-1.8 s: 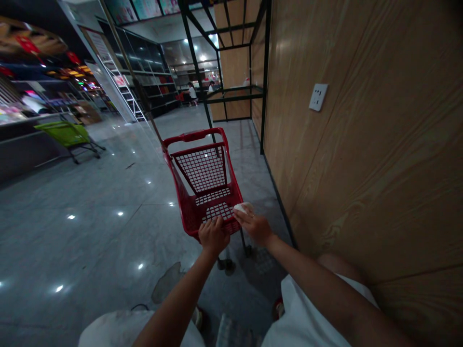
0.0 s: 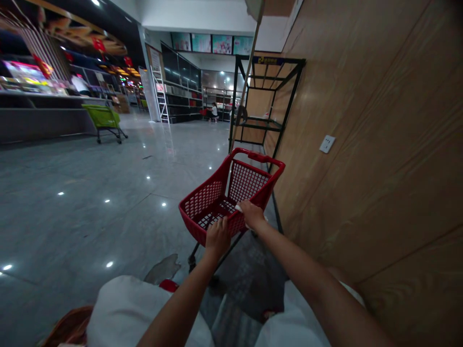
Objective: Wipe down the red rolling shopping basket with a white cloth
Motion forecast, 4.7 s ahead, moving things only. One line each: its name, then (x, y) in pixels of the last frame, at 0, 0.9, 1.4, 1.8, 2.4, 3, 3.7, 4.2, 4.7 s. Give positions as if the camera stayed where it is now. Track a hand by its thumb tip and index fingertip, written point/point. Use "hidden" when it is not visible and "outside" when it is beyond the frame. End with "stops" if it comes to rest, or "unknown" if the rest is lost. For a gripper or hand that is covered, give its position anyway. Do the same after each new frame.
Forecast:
red rolling shopping basket: (229, 200) (236, 208) stops
white cloth: (242, 209) (244, 219) (239, 224) (233, 214) (261, 210) (237, 218) (253, 219) (242, 221) (263, 215)
left hand: (226, 230)/(226, 217) (215, 236)/(214, 225) stops
right hand: (244, 211)/(236, 203) (232, 229)/(225, 217) (243, 237)/(230, 221) (240, 223)/(229, 210) (267, 215)/(258, 206) (246, 226)/(232, 208) (245, 219)/(235, 210) (224, 229)/(225, 212) (248, 219)/(239, 213)

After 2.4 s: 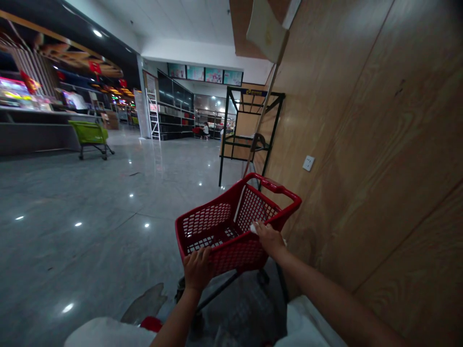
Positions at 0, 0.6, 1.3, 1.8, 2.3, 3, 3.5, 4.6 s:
white cloth: (255, 228) (233, 237) (248, 237) (237, 240) (257, 233) (259, 229) (233, 253) (253, 236)
right hand: (261, 233)/(253, 224) (242, 245)/(228, 227) (241, 238)/(230, 229) (220, 250)/(220, 231) (243, 238)/(234, 232) (257, 234)/(246, 226) (223, 257)/(213, 243) (250, 241)/(240, 233)

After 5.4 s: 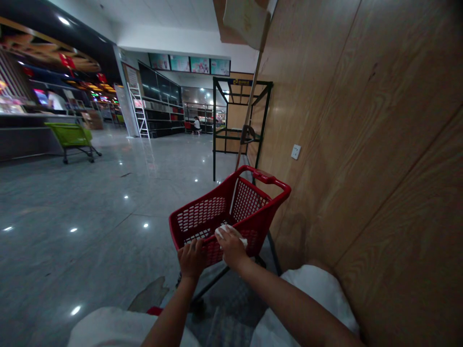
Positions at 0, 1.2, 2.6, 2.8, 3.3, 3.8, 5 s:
white cloth: (229, 234) (223, 248) (276, 232) (288, 204) (279, 199) (274, 200) (278, 206)
left hand: (202, 249)/(203, 242) (212, 252)/(211, 244) (236, 226)/(239, 201) (255, 223)/(257, 198) (251, 232)/(254, 211) (259, 224)/(252, 213) (243, 220)/(243, 205)
right hand: (223, 246)/(215, 235) (222, 252)/(212, 240) (271, 220)/(259, 219) (282, 203)/(269, 197) (282, 207)/(267, 201) (273, 208)/(260, 199) (271, 207)/(259, 196)

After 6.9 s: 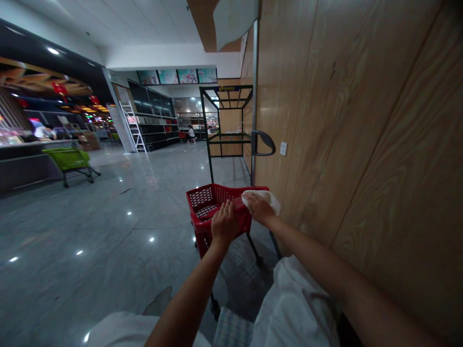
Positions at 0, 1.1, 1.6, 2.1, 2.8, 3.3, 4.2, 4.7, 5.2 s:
red rolling shopping basket: (221, 214) (215, 210) (204, 211) (204, 212) (207, 219) (216, 219) (221, 224) stops
white cloth: (264, 199) (248, 200) (217, 219) (236, 227) (226, 221) (228, 223) (255, 228) (252, 229) (238, 234)
left hand: (232, 216)/(232, 204) (201, 217)/(205, 204) (199, 208)/(201, 200) (212, 220)/(208, 210) (197, 232)/(195, 221) (220, 226)/(219, 211) (217, 226)/(212, 222) (212, 227)/(209, 224) (211, 227)/(209, 225)
right hand: (250, 207)/(241, 197) (247, 209)/(235, 203) (219, 226)/(206, 215) (236, 218)/(226, 205) (214, 217)/(212, 219) (223, 221)/(218, 219) (251, 223)/(247, 223) (240, 226)/(233, 222) (216, 230)/(209, 223)

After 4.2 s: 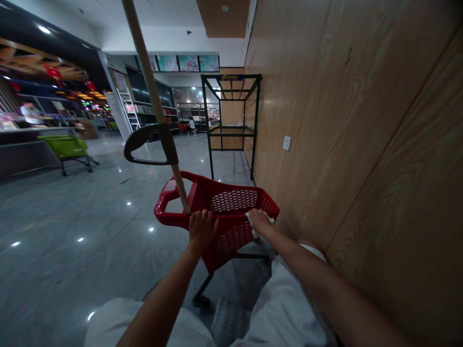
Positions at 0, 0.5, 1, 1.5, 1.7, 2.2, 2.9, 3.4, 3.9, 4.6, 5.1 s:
red rolling shopping basket: (221, 217) (218, 218) (218, 217) (218, 218) (219, 217) (218, 216) (218, 216) (218, 218) (219, 219) (215, 218) (207, 219)
white cloth: (255, 222) (252, 223) (237, 228) (251, 225) (237, 227) (262, 227) (251, 225) (244, 224) (225, 229) (257, 230) (263, 223)
left hand: (216, 219)/(212, 215) (211, 220)/(209, 217) (211, 219)/(209, 218) (211, 217)/(209, 218) (209, 220)/(208, 219) (211, 217)/(209, 219) (210, 219)/(210, 218) (209, 220)/(209, 221) (212, 221)/(211, 219) (234, 232)/(231, 217) (224, 237)/(224, 219)
right hand: (251, 217)/(247, 216) (240, 220)/(233, 216) (216, 223)/(208, 215) (234, 222)/(225, 215) (217, 225)/(208, 214) (242, 221)/(237, 216) (251, 225)/(240, 216) (246, 222)/(236, 217) (220, 226)/(212, 216) (250, 228)/(241, 216) (266, 225)/(258, 215)

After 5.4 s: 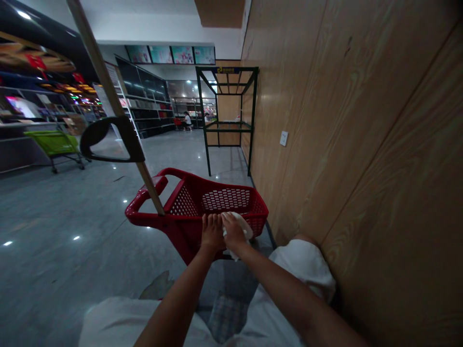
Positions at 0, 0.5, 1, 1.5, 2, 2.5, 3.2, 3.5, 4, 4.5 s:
white cloth: (240, 228) (265, 224) (239, 225) (227, 228) (230, 229) (239, 229) (247, 232) (250, 227) (239, 232) (265, 222)
right hand: (230, 229)/(222, 214) (251, 217)/(248, 217) (240, 225)/(236, 216) (228, 229)/(221, 221) (236, 231)/(224, 222) (238, 228)/(231, 215) (239, 227)/(231, 216) (250, 227)/(239, 216) (239, 230)/(229, 217) (271, 223)/(260, 213)

